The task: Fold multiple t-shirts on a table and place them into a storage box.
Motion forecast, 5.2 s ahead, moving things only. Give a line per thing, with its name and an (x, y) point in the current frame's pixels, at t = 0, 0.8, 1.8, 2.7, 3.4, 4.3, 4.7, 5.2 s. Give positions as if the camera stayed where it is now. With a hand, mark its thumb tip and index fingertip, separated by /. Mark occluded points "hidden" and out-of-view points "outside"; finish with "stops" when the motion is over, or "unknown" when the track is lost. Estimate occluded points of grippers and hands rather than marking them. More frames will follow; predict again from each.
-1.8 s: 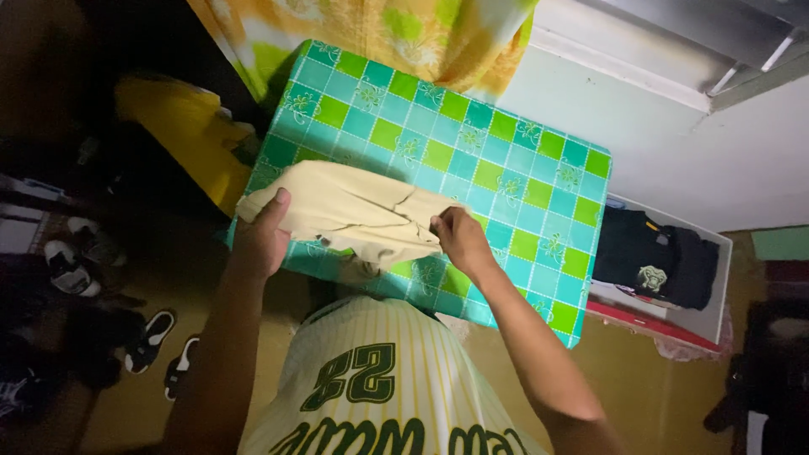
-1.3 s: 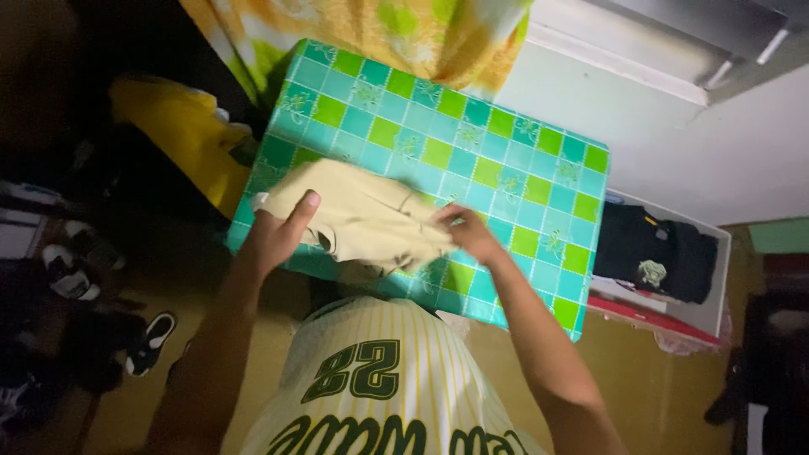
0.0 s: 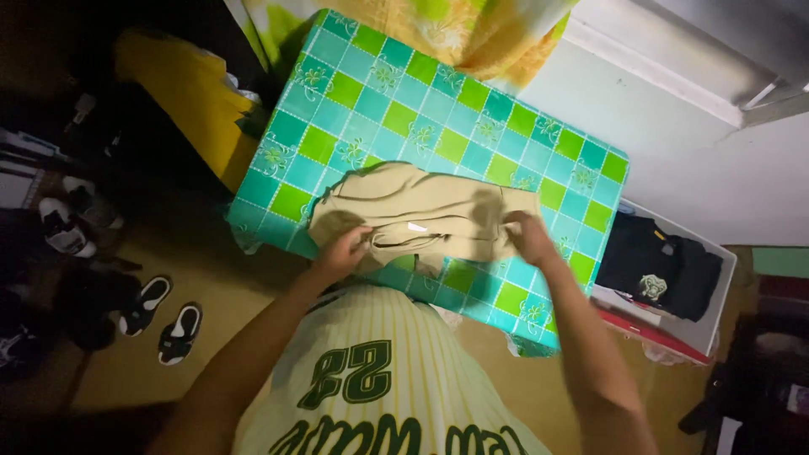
beige t-shirt: (423, 215) (393, 217) (350, 177) (414, 168) (462, 186) (423, 204) (426, 185) (420, 189)
left hand: (367, 246)/(369, 229) (346, 215)/(346, 199) (171, 191)/(162, 161) (475, 328)/(491, 291) (350, 217)/(343, 213) (274, 217)/(266, 208) (311, 154)/(297, 155) (305, 189)/(300, 188)
right hand: (506, 231)/(505, 223) (443, 207)/(438, 202) (516, 86)/(504, 77) (541, 172)/(537, 149) (494, 304)/(497, 309) (497, 321)/(487, 314) (518, 270)/(515, 276) (511, 296)/(513, 301)

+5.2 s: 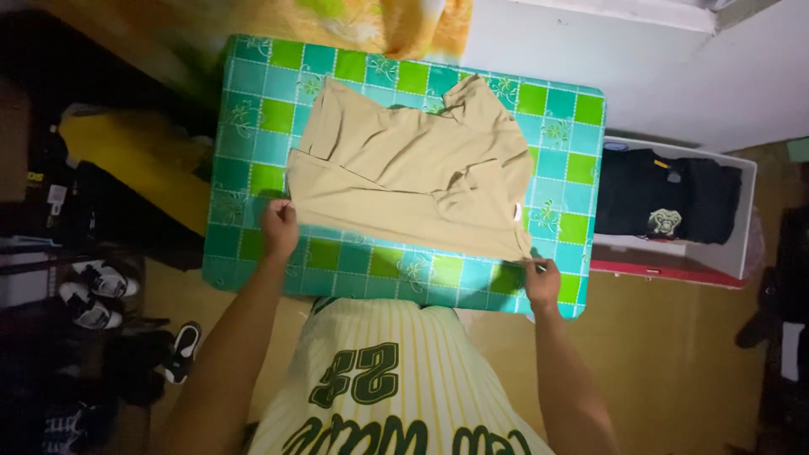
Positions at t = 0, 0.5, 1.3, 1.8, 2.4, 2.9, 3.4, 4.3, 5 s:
beige t-shirt: (407, 173) (418, 176) (422, 188) (421, 186) (419, 189) (418, 189) (419, 187) (405, 228) (412, 151)
left hand: (294, 205)/(290, 205) (309, 227)/(306, 224) (316, 232)/(307, 225) (315, 221)/(310, 223) (302, 212)/(301, 219) (301, 207)/(298, 207) (301, 200)/(296, 196) (230, 259)/(230, 255) (222, 35)/(221, 29)
right hand: (527, 258)/(532, 262) (516, 262)/(526, 255) (523, 269)/(531, 263) (525, 262)/(529, 260) (520, 275)/(522, 269) (512, 248)/(520, 242) (522, 242)/(530, 237) (590, 310)/(591, 306) (710, 94)/(732, 98)

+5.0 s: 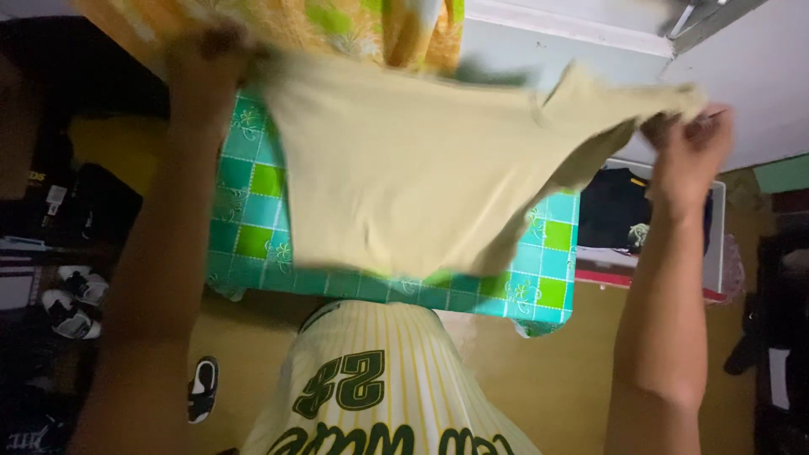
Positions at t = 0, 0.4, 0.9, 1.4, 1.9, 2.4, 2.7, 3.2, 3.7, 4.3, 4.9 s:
beige t-shirt: (411, 164) (416, 111) (408, 198) (399, 202) (397, 200) (395, 204) (396, 204) (401, 208) (395, 206) (404, 205) (393, 197)
left hand: (246, 56)/(245, 51) (187, 144)/(178, 140) (263, 276)/(260, 274) (260, 237)/(256, 238) (279, 248)/(273, 246) (263, 268)/(261, 262) (275, 265)/(267, 260) (411, 286)/(410, 277) (445, 266)/(450, 258) (427, 280)/(435, 277) (307, 163)/(296, 147)
right hand: (667, 124)/(685, 128) (754, 200)/(760, 190) (499, 327)/(499, 322) (512, 275)/(514, 277) (492, 289)/(504, 287) (500, 296)/(507, 304) (508, 292)/(510, 299) (505, 275)/(512, 273) (479, 238)/(480, 230) (498, 297)/(499, 281) (497, 229)/(505, 223)

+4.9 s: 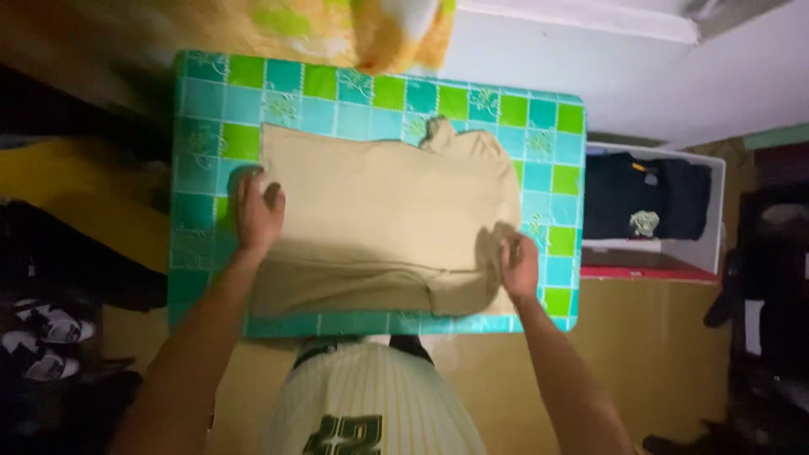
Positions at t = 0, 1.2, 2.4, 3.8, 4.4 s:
beige t-shirt: (386, 221) (389, 244) (395, 259) (378, 257) (377, 257)
left hand: (282, 192)/(268, 175) (246, 211)/(246, 207) (437, 248)/(434, 244) (427, 241)/(422, 237) (413, 232)/(410, 223)
right hand: (502, 245)/(511, 237) (510, 240)/(523, 245) (489, 246)/(495, 238) (488, 230)/(492, 223) (491, 246)/(494, 240)

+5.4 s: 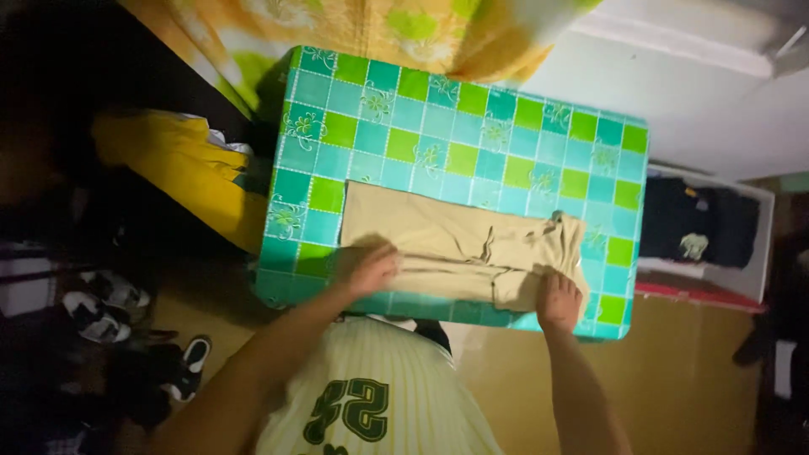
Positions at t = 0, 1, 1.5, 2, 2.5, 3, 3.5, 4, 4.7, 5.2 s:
beige t-shirt: (461, 249) (499, 261) (492, 261) (558, 280) (525, 260) (649, 353) (767, 394) (684, 354) (697, 230) (676, 227)
left hand: (393, 267)/(394, 258) (437, 204)/(429, 195) (422, 234)/(415, 226) (573, 272)/(565, 248) (510, 258)/(505, 249) (685, 424)/(715, 397) (779, 393)/(755, 357) (701, 334)/(679, 317) (698, 253)/(666, 232) (668, 290)/(642, 272)
right hand: (536, 284)/(540, 275) (426, 304)/(432, 291) (456, 315)/(470, 297) (561, 313)/(575, 300) (574, 335)/(575, 328) (645, 364)/(623, 337) outside/(789, 371) (735, 374)/(713, 361) (743, 267)/(756, 247) (672, 279)/(668, 261)

